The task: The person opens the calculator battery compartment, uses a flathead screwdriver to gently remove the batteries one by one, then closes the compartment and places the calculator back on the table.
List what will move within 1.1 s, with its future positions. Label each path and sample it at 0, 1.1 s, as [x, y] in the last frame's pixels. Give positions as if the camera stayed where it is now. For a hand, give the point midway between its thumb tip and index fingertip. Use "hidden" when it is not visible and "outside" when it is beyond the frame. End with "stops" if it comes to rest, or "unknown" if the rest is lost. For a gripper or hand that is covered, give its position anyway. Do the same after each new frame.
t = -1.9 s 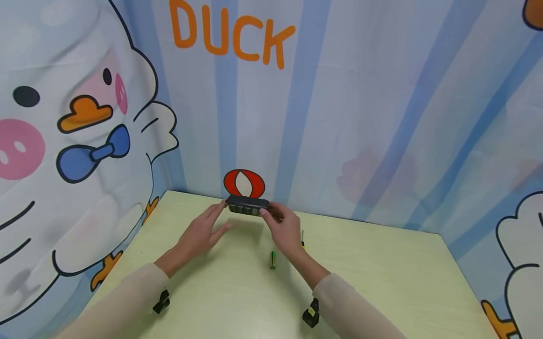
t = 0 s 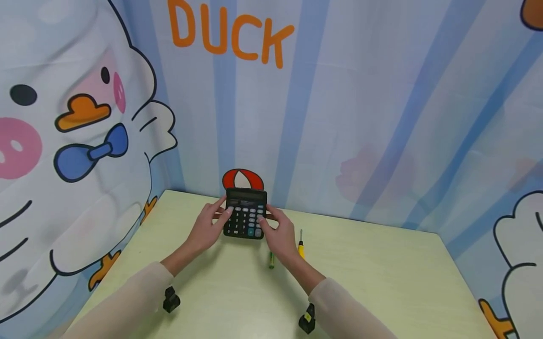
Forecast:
black calculator: [245, 214] [238, 231]
left hand: [231, 200] [224, 211]
right hand: [263, 207] [254, 225]

